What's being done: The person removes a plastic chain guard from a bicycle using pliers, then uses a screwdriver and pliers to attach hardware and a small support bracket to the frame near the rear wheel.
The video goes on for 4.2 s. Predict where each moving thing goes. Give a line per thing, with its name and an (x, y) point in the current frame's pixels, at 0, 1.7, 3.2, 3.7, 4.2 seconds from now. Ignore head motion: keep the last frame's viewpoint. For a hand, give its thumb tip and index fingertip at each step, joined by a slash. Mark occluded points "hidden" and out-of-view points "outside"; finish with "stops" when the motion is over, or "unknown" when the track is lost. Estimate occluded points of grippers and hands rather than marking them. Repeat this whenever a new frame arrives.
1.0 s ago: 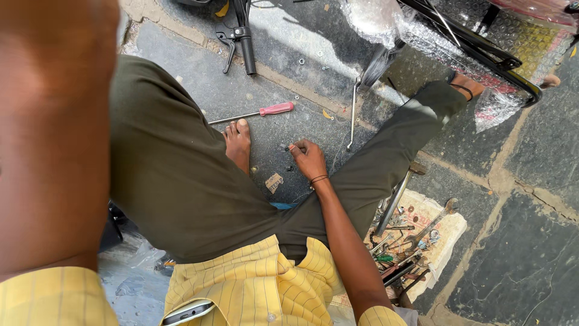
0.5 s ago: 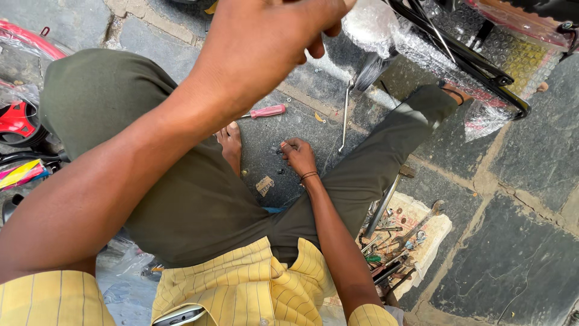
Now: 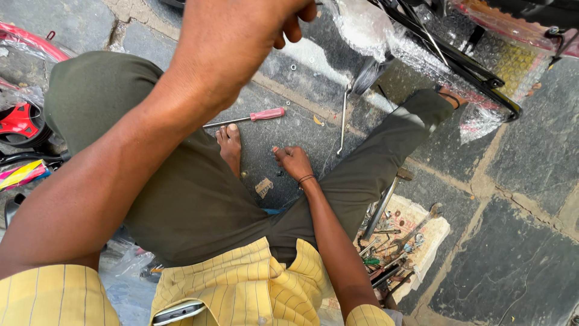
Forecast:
right hand: (275, 150)/(280, 163) (281, 144)/(284, 157) (385, 210)/(380, 207) (346, 215)/(345, 216) (372, 217)/(372, 217)

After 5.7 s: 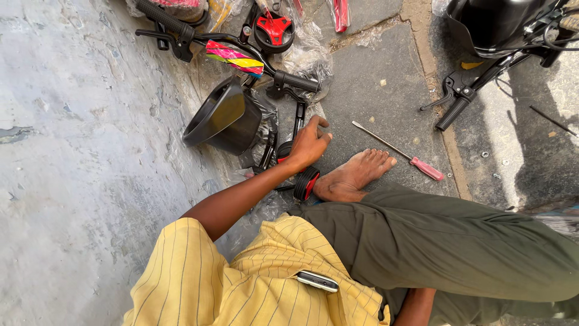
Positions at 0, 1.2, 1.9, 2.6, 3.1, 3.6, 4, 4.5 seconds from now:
red and black training wheel with bracket: (287, 151) (303, 146) hidden hidden hidden outside (547, 291) (494, 272)
left hand: (330, 134)/(325, 124) (309, 139)/(309, 122) outside unknown
right hand: (438, 241)/(435, 237) (442, 242)/(440, 239) outside outside outside outside outside outside

